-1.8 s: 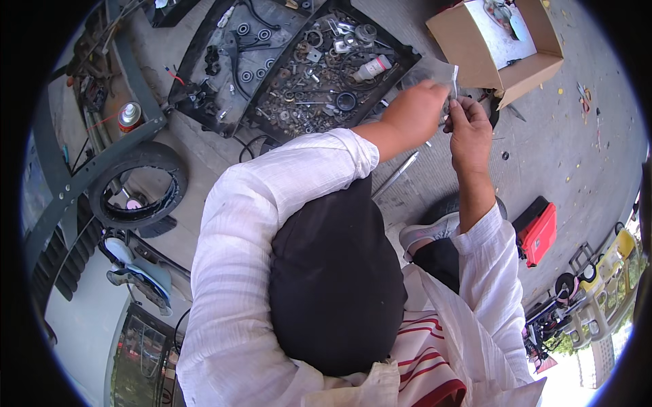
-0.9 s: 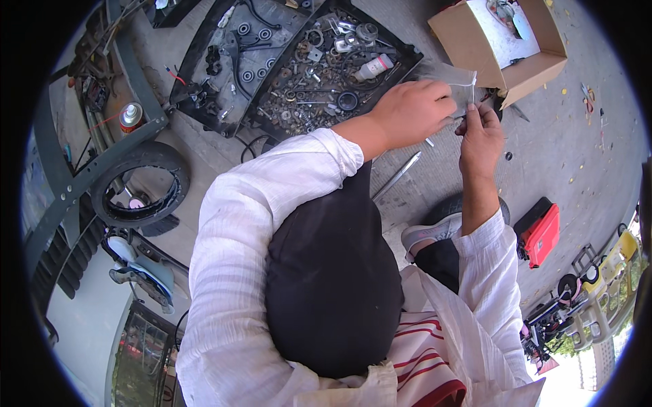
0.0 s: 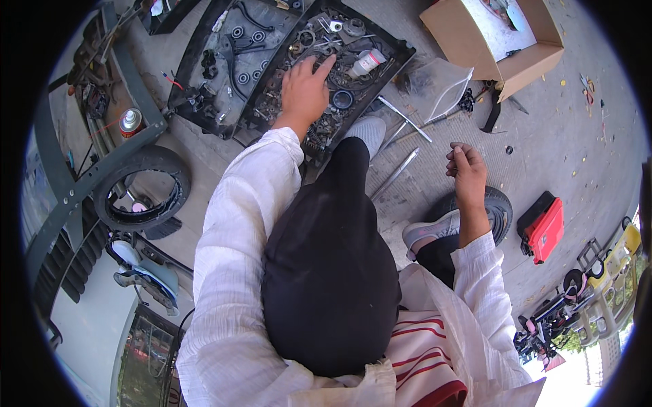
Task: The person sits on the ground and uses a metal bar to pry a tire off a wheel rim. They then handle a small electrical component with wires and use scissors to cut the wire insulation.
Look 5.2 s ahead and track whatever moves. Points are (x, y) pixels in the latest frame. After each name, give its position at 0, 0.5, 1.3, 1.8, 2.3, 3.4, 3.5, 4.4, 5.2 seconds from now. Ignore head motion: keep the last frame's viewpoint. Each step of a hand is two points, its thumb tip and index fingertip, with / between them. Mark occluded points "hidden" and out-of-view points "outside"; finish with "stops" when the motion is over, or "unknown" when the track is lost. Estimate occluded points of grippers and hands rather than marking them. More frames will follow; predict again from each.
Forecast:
round silver metal cup: hidden (367, 57) (367, 57) (367, 57) (367, 57) (367, 57) (367, 57) (320, 64) hidden
silver metal bracket plate: (332, 53) (330, 61) (335, 51) (337, 59) (337, 59) (337, 59) (338, 58) (341, 64) (341, 64)
left hand: (324, 83)/(334, 60) (331, 87)/(322, 60) (346, 79)/(351, 53) (356, 92)/(360, 79) (344, 96)/(332, 74) (330, 94)/(323, 74) (346, 83)/(347, 65) (304, 58)/(315, 58) (346, 107)/(335, 94)

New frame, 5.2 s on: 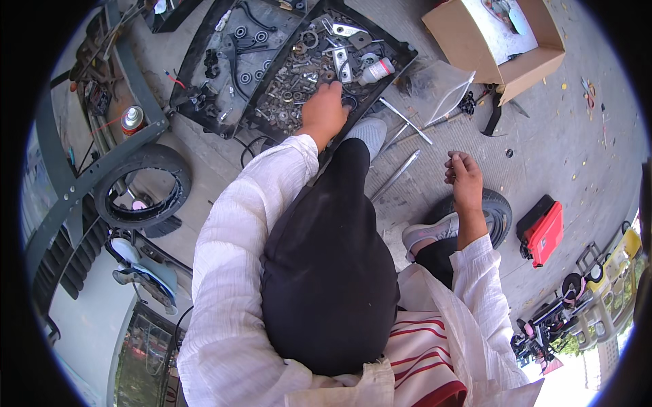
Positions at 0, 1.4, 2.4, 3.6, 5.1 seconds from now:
small white bottle with red label: (377, 71) (377, 71) (377, 71) (377, 71) (345, 67)
round black ring cap: (348, 103) (419, 119) (368, 99) hidden hidden
silver metal bracket plate: (342, 65) (342, 65) (342, 65) (342, 65) (310, 59)
left hand: (347, 108)/(336, 95) (363, 76)/(393, 96) (362, 82)/(385, 85) (222, 78)/(216, 80) (328, 88)/(346, 75)
right hand: (455, 156)/(448, 154) (417, 117)/(413, 101) (409, 137)/(411, 114) (414, 152)/(411, 142) (415, 157)/(413, 148)

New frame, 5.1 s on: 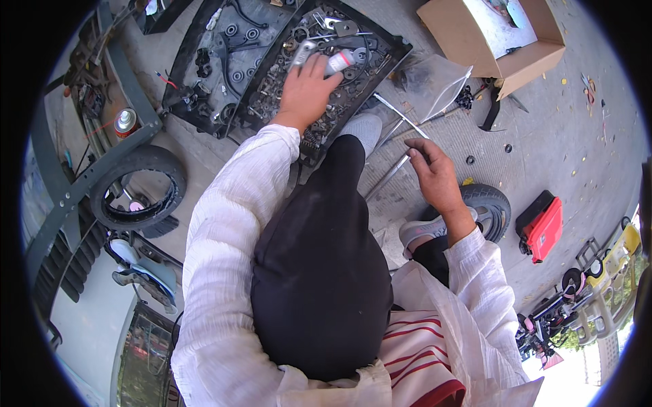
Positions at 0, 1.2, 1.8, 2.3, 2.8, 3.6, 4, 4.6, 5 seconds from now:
small white bottle with red label: (338, 62) (317, 55) stops
small metal bolt: hidden hidden hidden (311, 93) (308, 96) (298, 94) (298, 96) (298, 99) (298, 102)
left hand: (322, 84)/(340, 70) (325, 106)/(345, 86) (317, 110)/(324, 91) (311, 93)/(313, 77) (310, 99)/(310, 92) (306, 98)/(305, 89) (334, 119)/(332, 110) (469, 91)/(482, 50) (302, 106)/(301, 99)

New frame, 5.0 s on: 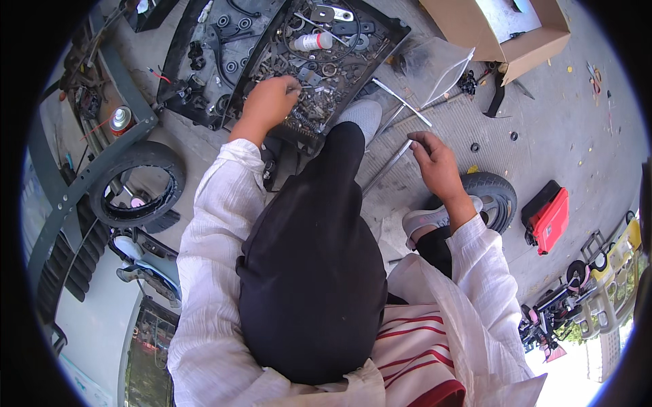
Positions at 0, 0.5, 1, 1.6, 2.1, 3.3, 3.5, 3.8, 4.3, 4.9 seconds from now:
wheel with black tire: (479, 205) (479, 205) (479, 205) (479, 205) (479, 205) (479, 205) (479, 205) (479, 205) (479, 205) (446, 216)
flat metal tire lever: hidden (481, 236) (481, 236) (481, 236) (470, 234) (446, 190) (450, 200) (449, 205) (441, 204) (424, 223)
left hand: (298, 94)/(297, 87) (310, 104)/(302, 94) (394, 153)/(415, 102) outside outside (508, 326)/(513, 315) (505, 324)/(513, 316) (507, 321)/(515, 311) (500, 263)/(509, 242) (458, 185)/(444, 164)
right hand: (414, 145)/(412, 138) (400, 190)/(401, 182) (382, 295)/(386, 282) (472, 381)/(485, 369) (487, 316)/(494, 303) (468, 218)/(459, 219) (473, 229)/(463, 233) (469, 231)/(461, 232) (458, 238)/(450, 242) (473, 261)/(468, 261)

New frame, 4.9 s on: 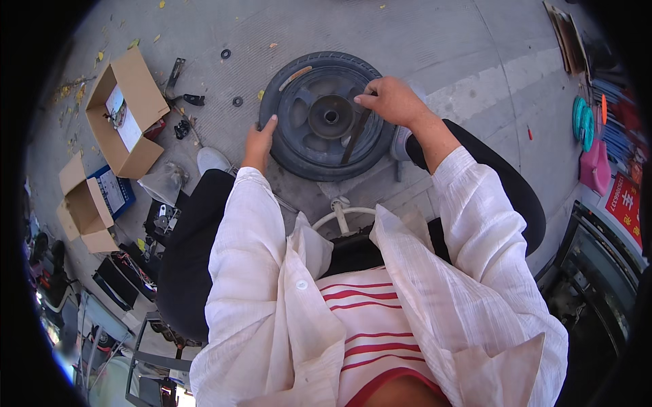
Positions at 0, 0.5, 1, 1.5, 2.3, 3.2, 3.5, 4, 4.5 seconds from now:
wheel with black tire: (328, 117) (319, 114) (355, 166) (355, 165) (355, 158) (329, 147) (333, 146) (349, 156) (351, 157)
flat metal tire lever: (358, 130) (354, 127) (324, 146) (323, 155) (348, 109) (298, 128) (304, 124) (305, 126) (313, 109)
left hand: (276, 116)/(269, 121) (278, 101)/(253, 101) (303, 179)/(266, 155) (304, 163)/(267, 135) (300, 158)/(267, 128) (254, 161)/(237, 142) (256, 160)/(238, 138) (269, 182)/(245, 153) (276, 186)/(243, 152)
right hand: (359, 100)/(369, 102) (371, 126)/(378, 115) (361, 156)/(362, 152) (353, 180)/(359, 174) (376, 128)/(386, 120) (353, 151)/(355, 139) (353, 145)/(353, 139) (345, 144)/(345, 144) (341, 141)/(341, 143)

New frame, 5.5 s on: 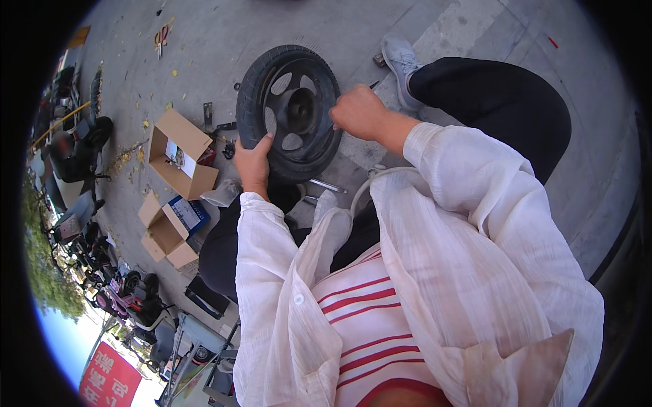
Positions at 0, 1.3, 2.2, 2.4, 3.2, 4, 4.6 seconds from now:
wheel with black tire: (290, 113) (288, 108) (287, 103) (288, 99) (280, 90) (315, 100) (307, 102)
flat metal tire lever: (351, 105) (332, 148) (325, 162) (341, 158) (311, 130) (355, 87) (350, 88)
left hand: (268, 133)/(255, 131) (257, 123)/(252, 121) (269, 116)/(262, 114) (269, 112)/(256, 114) (251, 85)/(242, 92) (312, 150)/(279, 130) (303, 151)/(270, 130)
right hand: (340, 130)/(347, 120) (348, 156)/(360, 152) (335, 181)/(342, 187) (354, 176)/(359, 174) (327, 146)/(332, 142) (344, 116)/(345, 116) (337, 121)/(340, 121)

